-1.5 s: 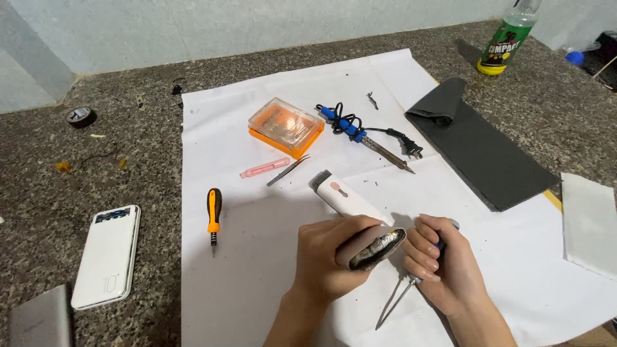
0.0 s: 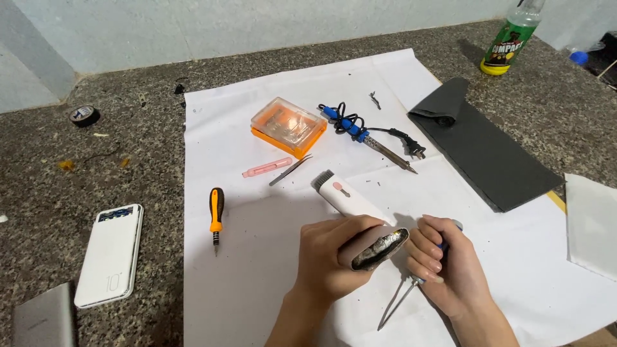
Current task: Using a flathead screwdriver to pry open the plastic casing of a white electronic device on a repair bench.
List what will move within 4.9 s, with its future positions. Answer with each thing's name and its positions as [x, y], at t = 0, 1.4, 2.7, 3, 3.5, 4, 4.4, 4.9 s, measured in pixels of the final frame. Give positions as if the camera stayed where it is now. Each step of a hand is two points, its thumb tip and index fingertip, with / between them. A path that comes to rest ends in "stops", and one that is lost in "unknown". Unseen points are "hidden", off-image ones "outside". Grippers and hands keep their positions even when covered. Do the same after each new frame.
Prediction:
left hand: [369, 249]/[381, 230] [373, 246]/[382, 229] [372, 247]/[381, 230] [372, 245]/[382, 229] [366, 251]/[382, 230] [368, 250]/[381, 230] [370, 246]/[382, 231] [383, 238]/[379, 220]

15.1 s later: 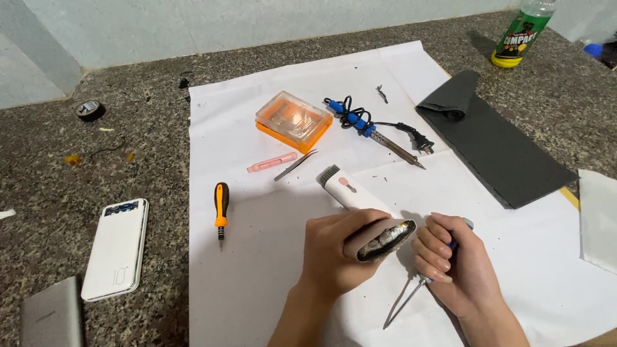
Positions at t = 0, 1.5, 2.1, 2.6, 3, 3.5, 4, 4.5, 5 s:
open-ended silver power bank casing: [379, 240] [379, 240] [382, 240] [377, 257] [359, 251] [364, 249] [368, 237] [363, 216] [357, 213]
blue-handled flathead screwdriver: [429, 271] [428, 271] [429, 271] [514, 247] [498, 233] [462, 201] [417, 185] [405, 115] [422, 131]
left hand: [382, 239]/[389, 222] [381, 238]/[390, 222] [366, 246]/[389, 213] [369, 272]/[377, 223] [384, 248]/[373, 229] [388, 248]/[373, 221] [392, 233]/[379, 209] [386, 221]/[374, 216] [385, 223]/[368, 218]
right hand: [431, 215]/[450, 243] [431, 216]/[449, 242] [454, 206]/[455, 243] [599, 188]/[582, 225] unknown

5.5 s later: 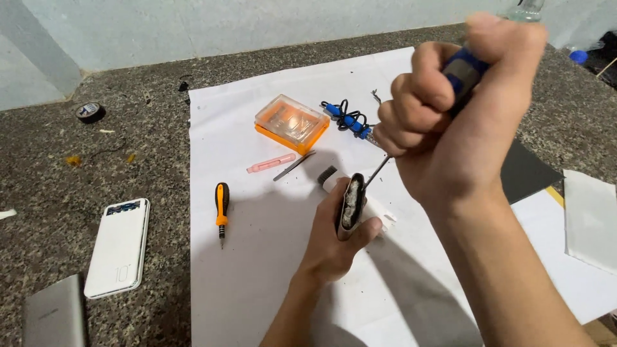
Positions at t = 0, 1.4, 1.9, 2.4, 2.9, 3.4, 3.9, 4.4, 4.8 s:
open-ended silver power bank casing: [350, 207] [359, 210] [362, 212] [363, 211] [367, 211] [372, 216] [368, 213] [369, 214] [364, 212]
blue-handled flathead screwdriver: [413, 133] [437, 140] [444, 143] [443, 143] [444, 128] [462, 147] [456, 143] [458, 146] [453, 159]
left hand: [382, 217]/[355, 214] [389, 218]/[366, 216] [390, 220]/[364, 220] [391, 219]/[365, 219] [394, 221]/[368, 219] [397, 230]/[378, 213] [396, 224]/[370, 218] [397, 226]/[374, 217] [390, 223]/[375, 212]
right hand: [479, 25]/[456, 100] [521, 29]/[473, 116] [539, 36]/[485, 121] [537, 39]/[485, 121] [522, 18]/[485, 97] [575, 46]/[517, 122] [563, 40]/[503, 118] [569, 43]/[506, 122] [563, 66]/[497, 138]

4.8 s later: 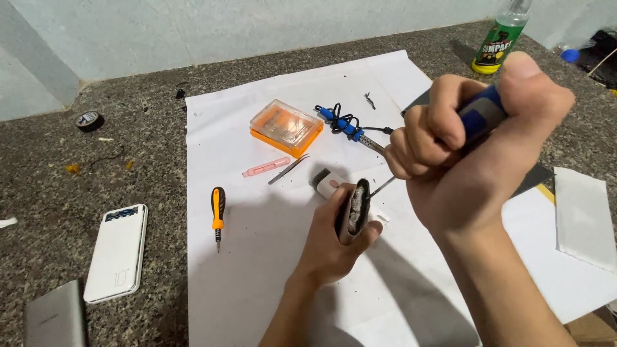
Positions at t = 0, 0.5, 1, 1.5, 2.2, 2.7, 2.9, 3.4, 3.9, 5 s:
blue-handled flathead screwdriver: [422, 159] [420, 157] [419, 154] [419, 152] [421, 153] [418, 151] [424, 146] [422, 150] [420, 150] [437, 154]
right hand: [509, 72]/[464, 139] [506, 68]/[463, 137] [504, 71]/[463, 135] [504, 64]/[464, 133] [510, 66]/[465, 134] [505, 61]/[461, 131] [513, 52]/[470, 123] [514, 59]/[468, 130] [507, 62]/[468, 129] [527, 55]/[492, 125]

